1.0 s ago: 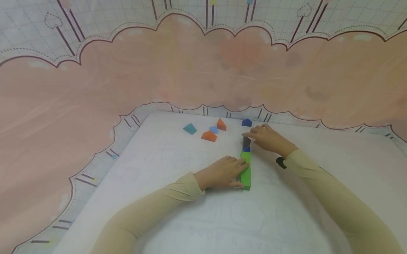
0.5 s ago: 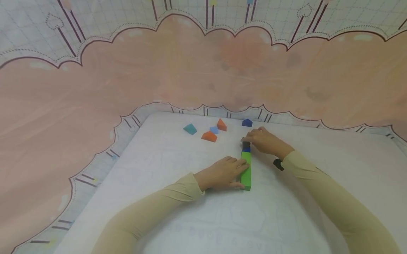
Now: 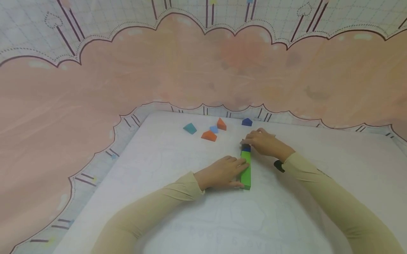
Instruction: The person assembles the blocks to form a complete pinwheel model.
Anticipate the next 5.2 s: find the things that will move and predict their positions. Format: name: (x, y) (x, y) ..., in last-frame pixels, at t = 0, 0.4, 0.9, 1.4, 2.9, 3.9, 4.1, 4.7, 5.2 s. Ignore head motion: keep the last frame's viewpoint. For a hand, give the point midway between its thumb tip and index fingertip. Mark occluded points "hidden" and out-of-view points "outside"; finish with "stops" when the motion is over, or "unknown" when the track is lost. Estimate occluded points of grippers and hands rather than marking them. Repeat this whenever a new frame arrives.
tan wooden block: (273, 136) (273, 136) (262, 136) (243, 139) hidden hidden hidden hidden hidden
right hand: (242, 145) (262, 134) (258, 137) (242, 143) (243, 149) (240, 149) (242, 146) (248, 143) (250, 142)

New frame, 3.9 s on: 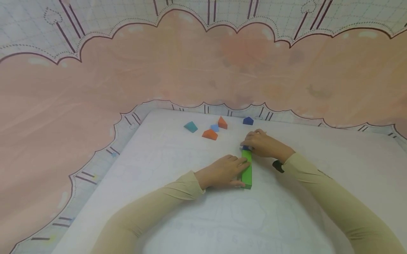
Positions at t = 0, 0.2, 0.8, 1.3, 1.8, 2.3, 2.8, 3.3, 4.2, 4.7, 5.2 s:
right hand: (242, 148) (243, 145) (250, 142) (252, 141) (254, 145) (257, 149) (249, 147) stops

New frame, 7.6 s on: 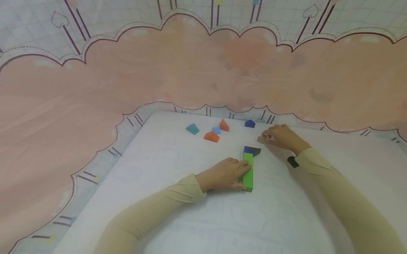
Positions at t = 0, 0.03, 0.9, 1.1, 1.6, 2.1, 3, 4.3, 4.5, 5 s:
tan wooden block: (261, 140) (261, 140) (250, 144) stops
orange wooden block: (224, 126) (224, 126) (224, 126) (224, 126) (224, 126) (224, 126) (224, 126) (243, 134) (246, 134) (250, 138)
right hand: (260, 140) (259, 140) (245, 145) (246, 145) (245, 145) (245, 146) (230, 127) (238, 133) (242, 134) (247, 138)

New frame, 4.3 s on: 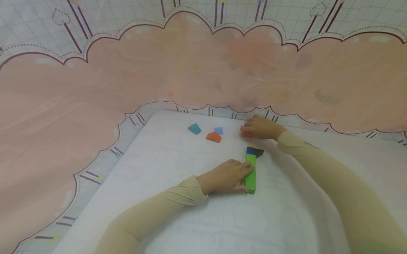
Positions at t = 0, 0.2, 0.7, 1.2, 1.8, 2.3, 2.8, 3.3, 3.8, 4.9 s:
orange wooden block: (245, 134) (249, 135) (253, 138) (253, 139) (249, 139) (249, 139) (248, 138) (245, 138) (251, 138) (251, 137)
right hand: (241, 133) (245, 134) (250, 138) (251, 140) (247, 137) (247, 137) (243, 136) (240, 138) (244, 137) (248, 134)

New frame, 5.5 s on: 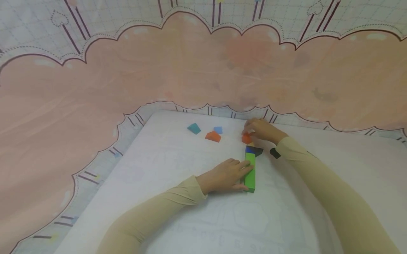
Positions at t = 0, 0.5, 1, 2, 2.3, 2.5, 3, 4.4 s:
orange wooden block: (247, 139) (246, 139) (246, 141) (251, 137) (252, 136) (252, 138) (252, 138) (256, 136)
right hand: (241, 135) (239, 137) (240, 139) (247, 133) (251, 134) (252, 136) (248, 137) (252, 135)

